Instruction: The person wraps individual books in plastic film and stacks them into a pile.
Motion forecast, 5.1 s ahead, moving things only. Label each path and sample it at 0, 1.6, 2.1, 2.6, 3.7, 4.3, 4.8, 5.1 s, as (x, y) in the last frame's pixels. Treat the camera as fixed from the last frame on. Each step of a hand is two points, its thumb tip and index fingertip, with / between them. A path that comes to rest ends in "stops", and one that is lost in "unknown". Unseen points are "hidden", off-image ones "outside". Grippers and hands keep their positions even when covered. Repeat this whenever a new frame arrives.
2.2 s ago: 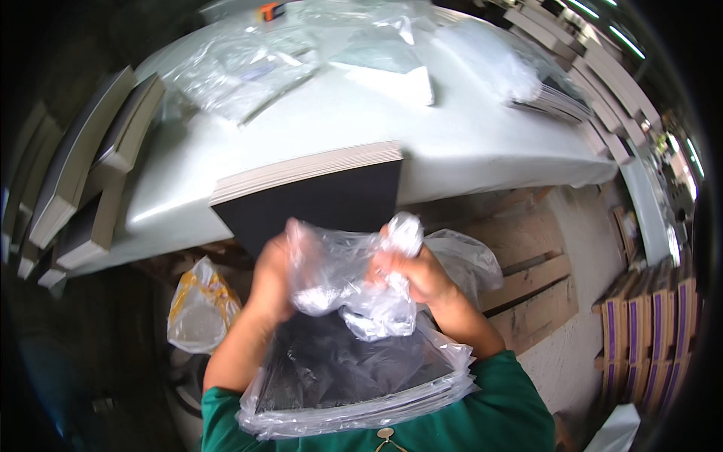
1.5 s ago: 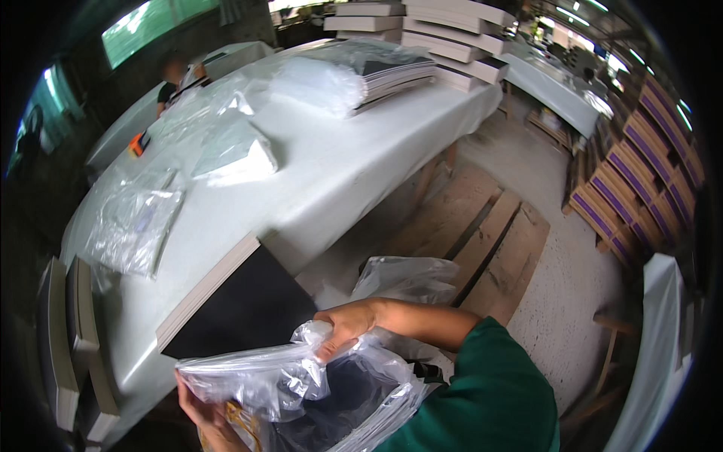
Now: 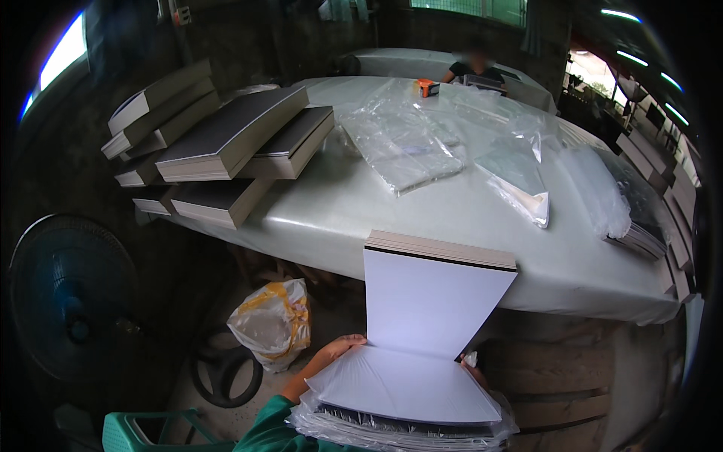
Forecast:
bunch of clear plastic bags: (471, 360) (460, 313) (454, 320) (493, 350) (538, 381) (478, 345) (466, 304) (465, 311)
black and white board: (407, 386) (421, 394) (421, 394) (421, 394) (421, 394) hidden hidden hidden
black and white board: (427, 299) (427, 299) (427, 299) (427, 299) (429, 352) (398, 379) (419, 397) (419, 397)
left hand: (365, 340)/(368, 341) (434, 308)/(430, 307) (424, 289)/(424, 291) (389, 319)/(393, 326) (343, 364)/(343, 364) (358, 345)/(361, 342) (439, 290)/(434, 304) (439, 292)/(436, 296)
right hand: (463, 360)/(461, 365) (457, 302)/(454, 292) (462, 307)/(454, 305) (498, 374)/(492, 347) (515, 379)/(515, 364) (469, 351)/(468, 349) (465, 302)/(450, 278) (466, 297)/(463, 280)

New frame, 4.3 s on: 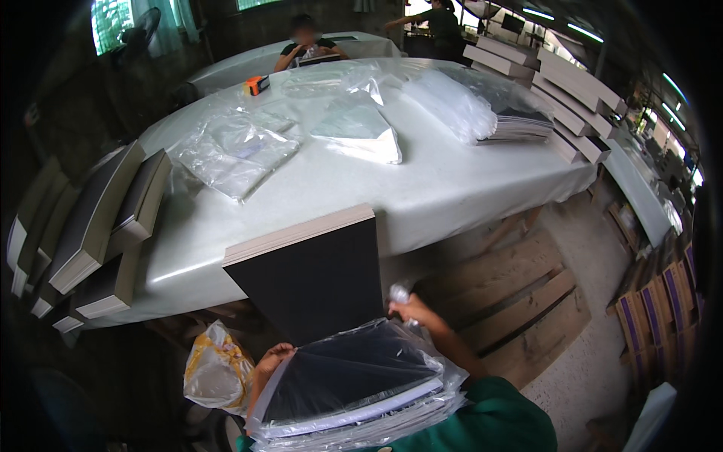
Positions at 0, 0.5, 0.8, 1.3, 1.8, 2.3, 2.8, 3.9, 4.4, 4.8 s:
bunch of clear plastic bags: (400, 298) (330, 280) (336, 286) (335, 292) (382, 304) (391, 298) (378, 266) (366, 291) (339, 279) (347, 289)
black and white board: (345, 367) (339, 386) (339, 386) (339, 386) (339, 386) (339, 386) (339, 386) hidden hidden hidden
black and white board: (316, 277) (316, 277) (316, 277) (316, 277) (316, 277) (316, 277) (311, 299) (328, 374) stops
left hand: (291, 356)/(292, 352) (295, 281)/(302, 294) (299, 281)/(302, 286) (300, 285)/(301, 289) (259, 328)/(270, 336) (266, 322)/(280, 327) (229, 307)/(229, 270) (323, 322)/(317, 312) (304, 297)/(305, 301) (289, 290)/(293, 291)
right hand: (394, 308)/(393, 306) (323, 280)/(304, 263) (326, 273)/(320, 258) (332, 269)/(327, 267) (394, 303)/(391, 292) (405, 302)/(372, 286) (401, 242)/(384, 218) (372, 268)/(326, 261) (326, 290)/(319, 279) (334, 283)/(326, 284)

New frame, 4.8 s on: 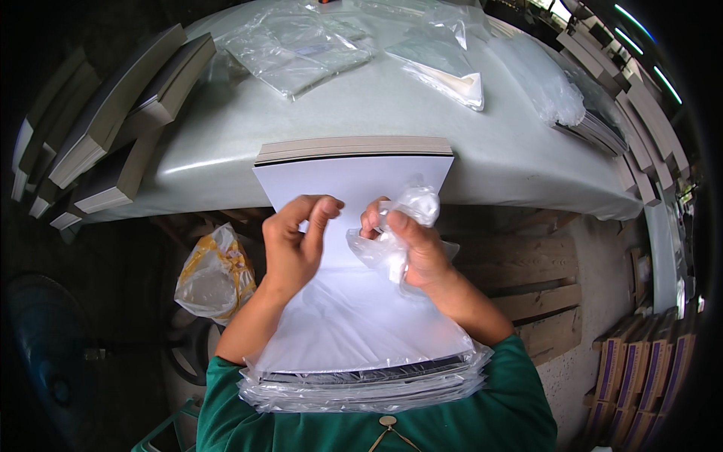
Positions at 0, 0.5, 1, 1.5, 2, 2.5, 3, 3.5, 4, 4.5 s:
bunch of clear plastic bags: (404, 226) (403, 225) (438, 262) (435, 248) (441, 229) (433, 264) (457, 243) (406, 236) (400, 234) (402, 246)
black and white board: (350, 198) (350, 198) (350, 198) (350, 198) (349, 217) (359, 303) (362, 299) (358, 337) stops
left hand: (334, 208)/(337, 210) (350, 218)/(346, 220) (281, 246)/(297, 256) (285, 294)/(295, 294) (261, 224)/(268, 195) (297, 266)/(301, 264) (300, 261)/(298, 263) (369, 222)/(370, 228) (361, 222)/(361, 230) (351, 213)/(348, 224)
right hand: (394, 215)/(379, 212) (395, 223)/(384, 214) (446, 259)/(443, 248) (458, 239)/(437, 220) (461, 198)/(458, 174) (430, 272)/(423, 265) (451, 236)/(448, 233) (419, 209)/(374, 182) (389, 221)/(384, 210) (396, 233)/(392, 226)

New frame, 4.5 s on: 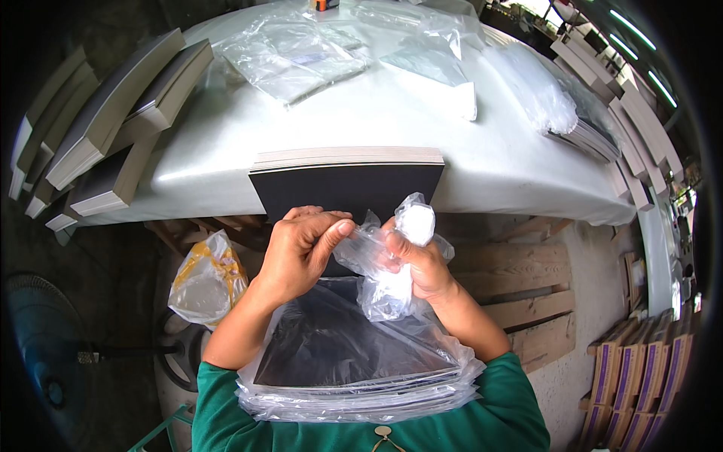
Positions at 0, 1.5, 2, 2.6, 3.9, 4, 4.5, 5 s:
bunch of clear plastic bags: (395, 254) (421, 251) (437, 251) (471, 288) (396, 261) (405, 259) (412, 224) (381, 227)
black and white board: (345, 194) (345, 194) (345, 194) (349, 278) (339, 304) (340, 303) (352, 340) (352, 340)
left hand: (345, 222)/(342, 233) (292, 296)/(303, 293) (276, 295)/(297, 284) (253, 281)/(258, 271) (316, 297)/(324, 291) (313, 284)/(318, 283) (391, 309)/(391, 268) (344, 221)/(340, 218)
right hand: (389, 242)/(385, 235) (442, 217)/(429, 221) (457, 224)/(442, 210) (456, 261)/(461, 249) (386, 267)/(390, 276) (391, 263)/(394, 270) (454, 188)/(372, 155) (371, 221)/(369, 203)

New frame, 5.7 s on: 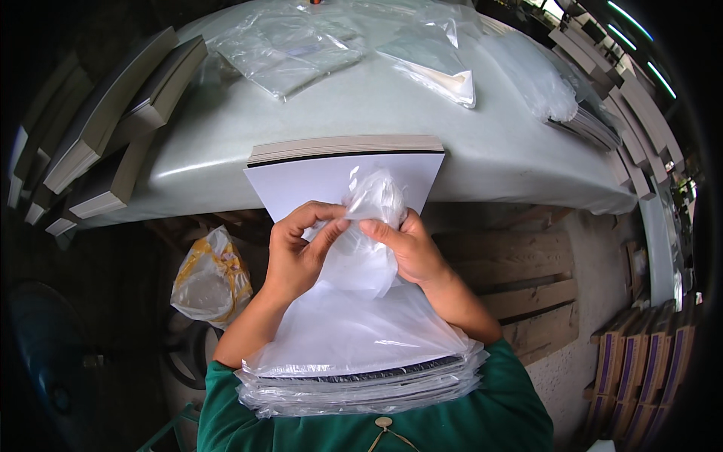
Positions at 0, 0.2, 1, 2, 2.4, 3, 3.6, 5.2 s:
bunch of clear plastic bags: (371, 226) (374, 225) (381, 225) (401, 236) (387, 236) (380, 253) (412, 261) (483, 288)
black and white board: (333, 186) (333, 186) (333, 186) (333, 186) (333, 186) (333, 186) (333, 186) (349, 288)
left hand: (350, 228)/(341, 223) (350, 227)/(335, 229) (347, 227)/(345, 232) (339, 234)/(341, 236) (309, 205)/(320, 231) (315, 206)/(327, 225) (276, 243)/(286, 251) (273, 319)/(281, 309)
right hand: (370, 224)/(355, 211) (368, 221)/(362, 208) (368, 223)/(370, 214) (409, 222)/(402, 215) (390, 228)/(383, 209) (381, 255)/(364, 235) (424, 262)/(414, 236) (470, 282)/(468, 272)

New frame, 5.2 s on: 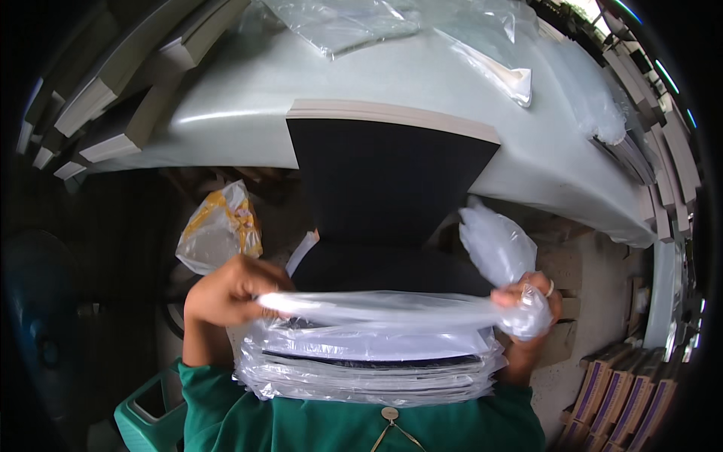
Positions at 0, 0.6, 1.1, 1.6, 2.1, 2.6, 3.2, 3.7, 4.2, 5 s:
bunch of clear plastic bags: (517, 299) (454, 244) (446, 212) (442, 205) (439, 217) (475, 255) (471, 246) (485, 258) (471, 215) (442, 236)
black and white board: (378, 273) (372, 297) (379, 317) (379, 317) (379, 317) (379, 317) (379, 317) (379, 317) (379, 317) hidden
black and white board: (384, 181) (384, 181) (384, 181) (384, 181) (384, 181) (384, 181) (384, 181) (384, 181) (375, 192) (377, 290)
left hand: (287, 294)/(298, 285) (313, 231)/(312, 232) (405, 208)/(398, 208) (395, 203)/(390, 197) (394, 198)/(393, 198) (315, 220)/(329, 223) (368, 267)/(374, 263) (282, 258)/(300, 265) (273, 187)/(290, 140) (314, 232)/(316, 233)
right hand: (501, 288)/(501, 277) (444, 242)/(442, 242) (432, 220)/(412, 167) (429, 203)/(422, 181) (437, 207)/(436, 202) (525, 251)/(514, 232) (511, 214)/(495, 215) (517, 244)/(494, 235) (498, 190)/(501, 164) (435, 241)/(432, 239)

